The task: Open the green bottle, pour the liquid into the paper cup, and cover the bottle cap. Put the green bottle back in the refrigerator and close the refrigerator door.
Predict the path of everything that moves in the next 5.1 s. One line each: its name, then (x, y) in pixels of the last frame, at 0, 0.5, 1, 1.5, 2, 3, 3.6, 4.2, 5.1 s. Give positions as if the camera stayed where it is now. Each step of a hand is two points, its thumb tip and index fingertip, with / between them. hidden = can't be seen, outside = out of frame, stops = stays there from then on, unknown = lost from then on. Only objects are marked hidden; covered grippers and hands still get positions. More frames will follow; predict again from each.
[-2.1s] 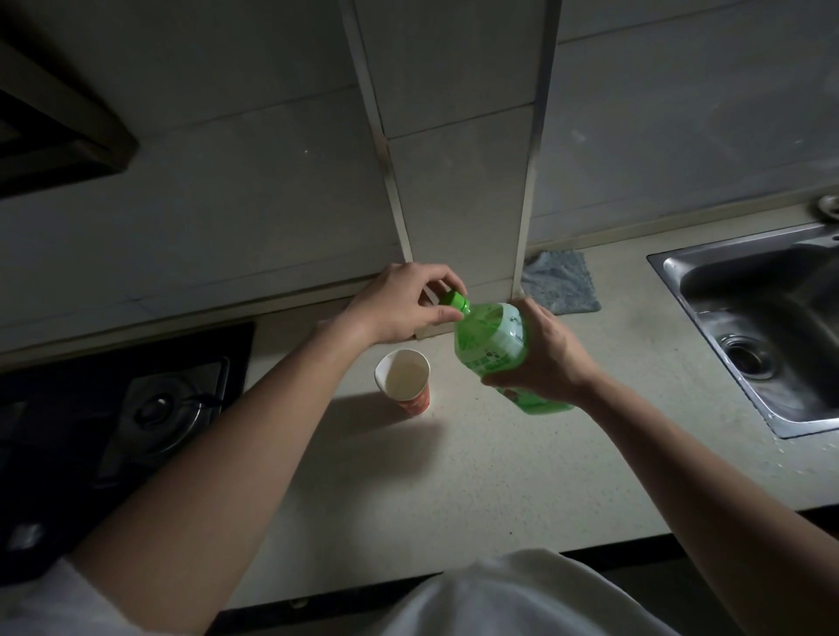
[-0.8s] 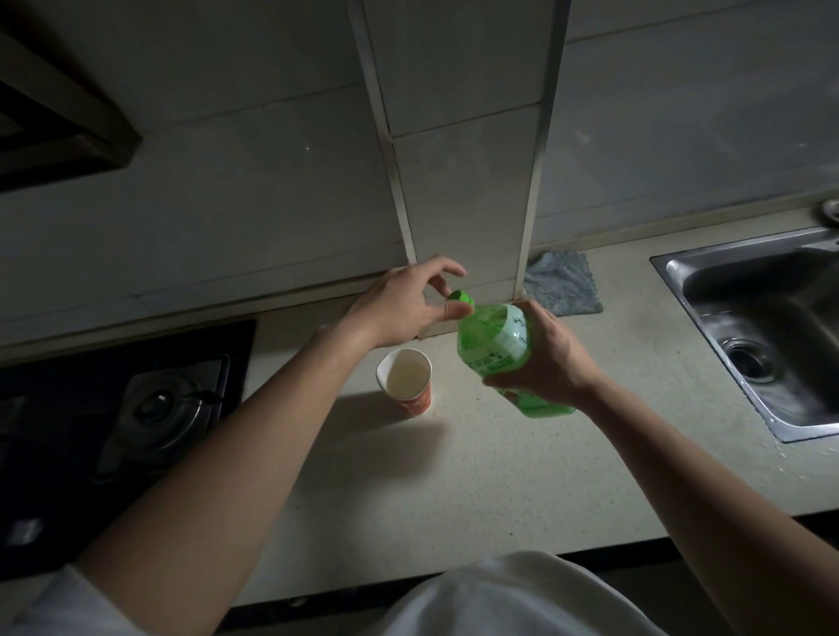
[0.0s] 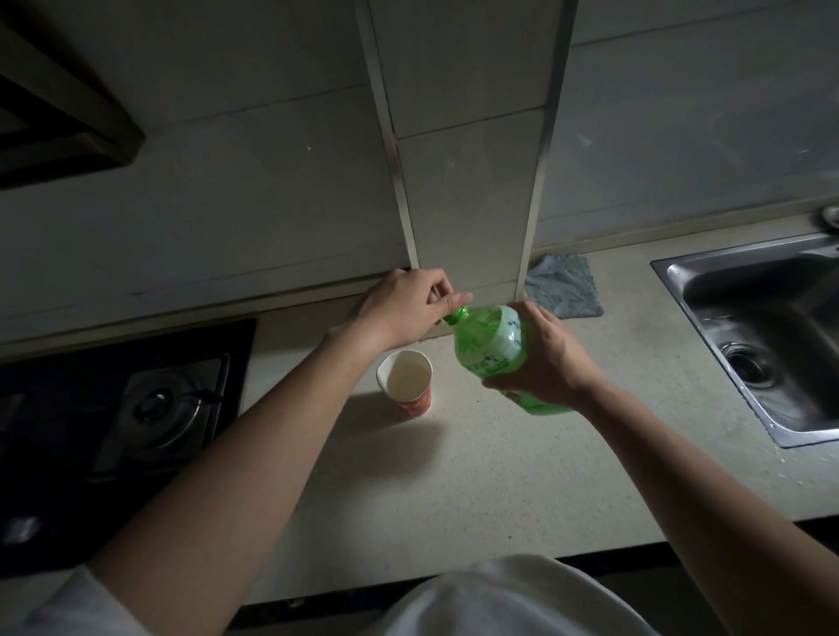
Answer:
large green drink bottle: (506, 357) (506, 351) (503, 350) (502, 351) (502, 332) (494, 321) (507, 331) (500, 332) outside
green bottle cap: (454, 311) (453, 313) (451, 299) (447, 291) hidden hidden hidden (454, 256) outside
left hand: (469, 290)/(449, 299) (469, 291)/(446, 300) (470, 290)/(451, 290) (465, 289)/(450, 291) (453, 263)/(437, 309) (439, 261)/(426, 306) (441, 244)/(425, 297) (447, 222)/(430, 266) outside
right hand: (485, 383)/(504, 313) (492, 379)/(507, 305) (480, 376)/(502, 307) (477, 379)/(497, 310) (485, 365)/(502, 288) (487, 358)/(497, 278) (486, 364)/(497, 288) (481, 347)/(483, 286) outside

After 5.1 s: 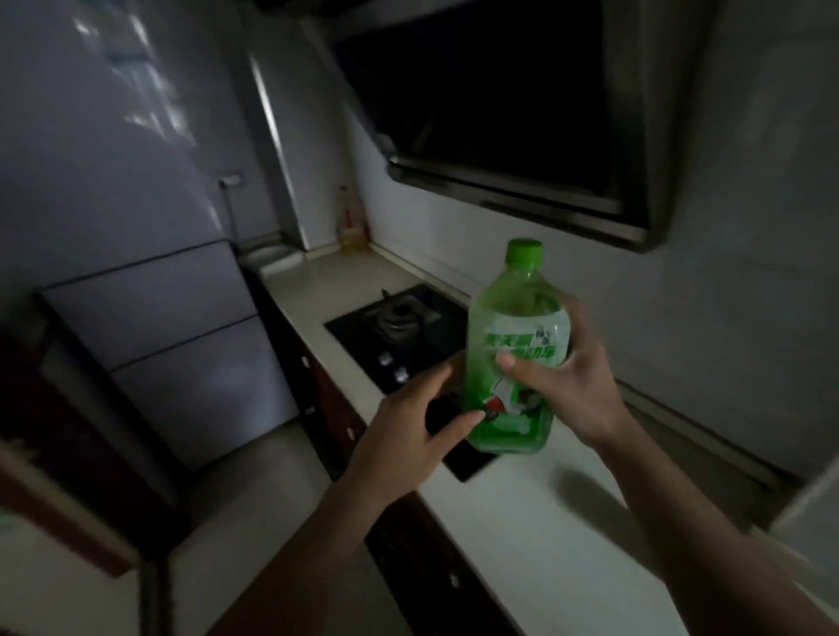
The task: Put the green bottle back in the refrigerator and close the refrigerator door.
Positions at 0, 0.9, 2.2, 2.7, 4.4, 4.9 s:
large green drink bottle: (515, 359) (114, 292) (47, 194) (21, 179) outside outside
green bottle cap: (524, 252) (80, 223) (20, 149) outside outside outside
upper refrigerator door: (98, 138) (98, 138) (98, 138) (98, 138) (66, 114) (66, 114)
left hand: (481, 410)/(470, 357) (108, 318)/(101, 300) (41, 207)/(38, 206) (29, 191)/(11, 183) outside outside
right hand: (498, 358)/(529, 297) (93, 293)/(97, 247) (33, 188)/(37, 168) (5, 164)/(7, 152) outside unknown

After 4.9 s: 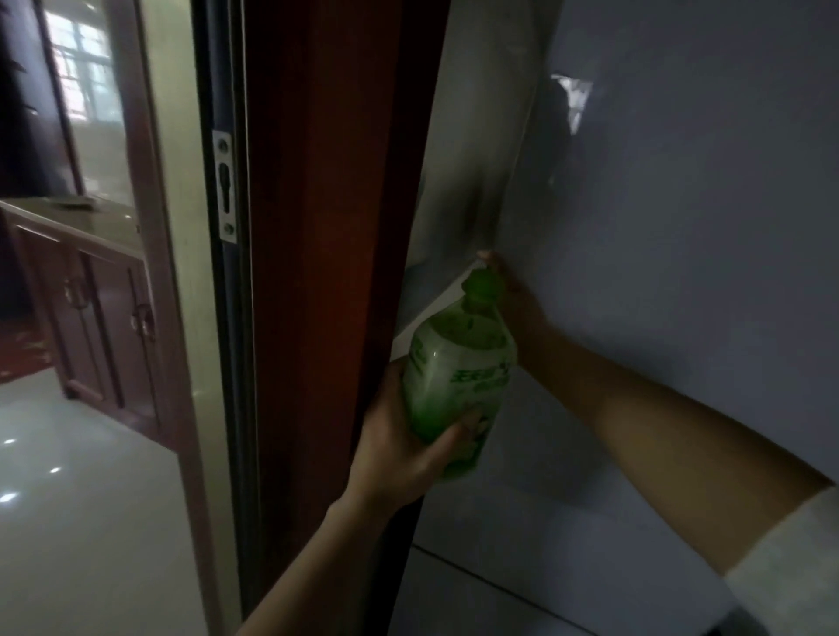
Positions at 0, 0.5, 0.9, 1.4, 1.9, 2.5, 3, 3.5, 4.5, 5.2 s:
large green drink bottle: (459, 383) (438, 471) outside hidden hidden hidden hidden outside (648, 323) (621, 278)
green bottle cap: (484, 285) (482, 296) hidden hidden hidden hidden hidden hidden (701, 225) (653, 218)
upper refrigerator door: (718, 248) (796, 276) outside outside outside outside outside outside stops
left hand: (476, 414)/(427, 353) (476, 557)/(412, 455) unknown

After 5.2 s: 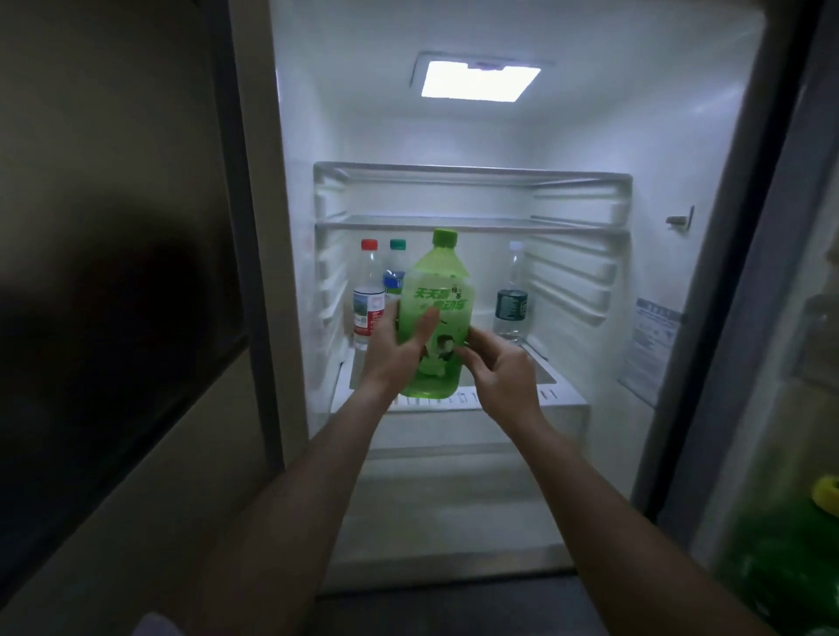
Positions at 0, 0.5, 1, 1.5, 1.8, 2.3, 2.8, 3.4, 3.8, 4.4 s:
large green drink bottle: (435, 321) (421, 328) (403, 317) (391, 310) stops
green bottle cap: (444, 239) (423, 256) (404, 257) (392, 254) stops
left hand: (436, 308)/(428, 308) (425, 314)/(416, 304) (398, 308)/(389, 302) (389, 303)/(378, 300) (386, 304)/(371, 303) (381, 308)/(366, 300) (431, 392)/(424, 394) outside outside unknown
right hand: (459, 349)/(458, 325) (446, 342)/(443, 325) (427, 332)/(425, 321) (416, 324)/(411, 325) (414, 323)/(413, 331) (421, 326)/(423, 318) (481, 405)/(486, 399) outside unknown

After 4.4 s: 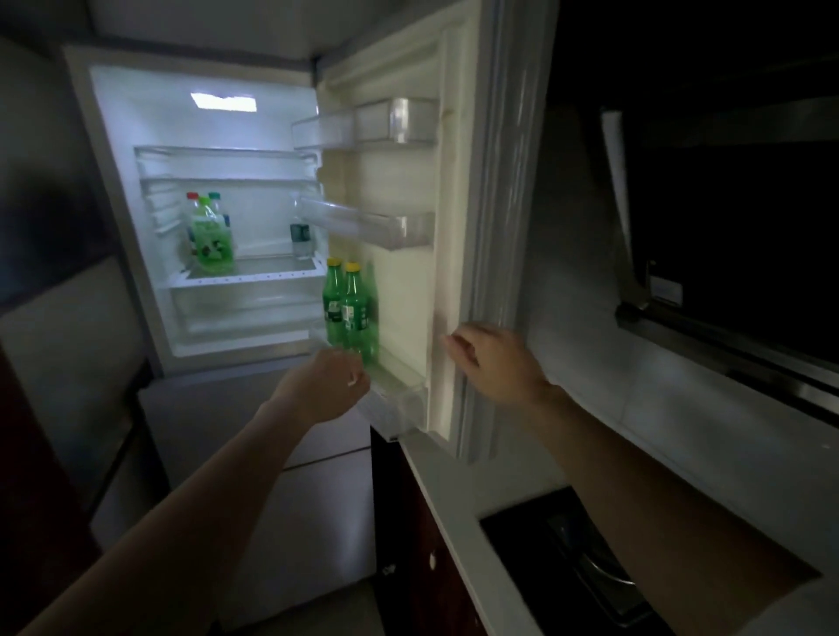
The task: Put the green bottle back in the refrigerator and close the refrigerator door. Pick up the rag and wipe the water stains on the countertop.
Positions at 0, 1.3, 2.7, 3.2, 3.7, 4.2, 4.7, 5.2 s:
upper refrigerator door: (417, 236) (266, 198) (217, 206) (225, 204) (234, 198) (227, 201) (227, 201) hidden
left hand: (366, 373)/(354, 384) (263, 349)/(181, 293) (164, 287)/(68, 267) (164, 286)/(80, 259) (160, 286)/(79, 260) (205, 311)/(200, 301) (398, 374)/(396, 374) (461, 516)/(473, 511)
right hand: (447, 338)/(463, 354) (228, 287)/(218, 192) (103, 239)/(55, 191) (110, 234)/(72, 190) (106, 226)/(71, 190) (263, 283)/(268, 280) (437, 370)/(448, 370) (505, 541)/(534, 551)

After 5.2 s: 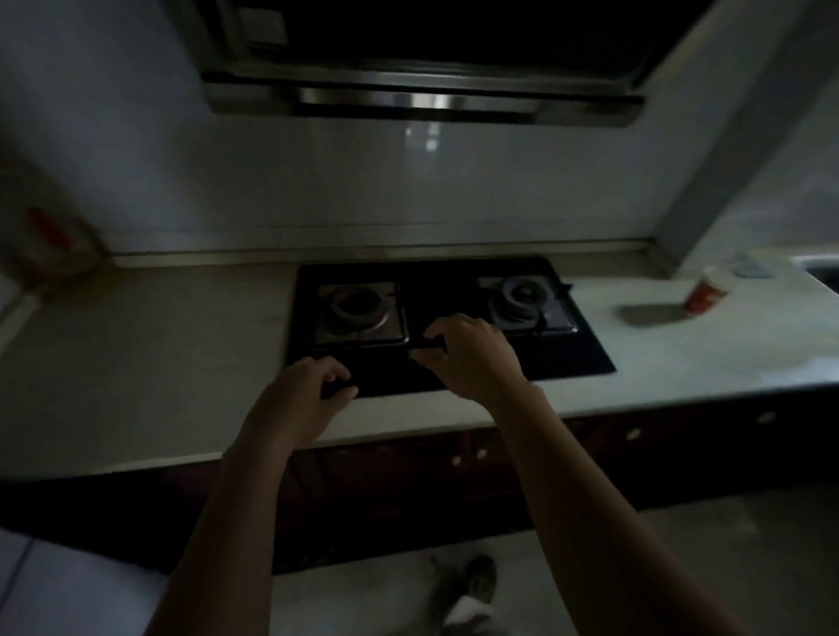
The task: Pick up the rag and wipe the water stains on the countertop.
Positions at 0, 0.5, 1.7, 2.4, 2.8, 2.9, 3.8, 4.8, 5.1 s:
red and white paper cup: (708, 291) (708, 291) (708, 291) (708, 291) (708, 291) (708, 291) (711, 286) (769, 244) (811, 241)
left hand: (355, 386)/(349, 374) (620, 369)/(611, 361) (784, 302)/(763, 296) (744, 288)/(723, 285) (724, 296)/(704, 293) (723, 296)/(704, 293) (714, 298)/(692, 295) (773, 260)/(751, 244) (813, 254)/(792, 241)
right hand: (416, 349)/(425, 334) (685, 364)/(684, 355) (837, 300)/(834, 295) (779, 290)/(772, 282) (748, 301)/(741, 277) (741, 303)/(735, 275) (721, 296)/(709, 274) (787, 244)/(774, 229) (824, 239)/(818, 226)

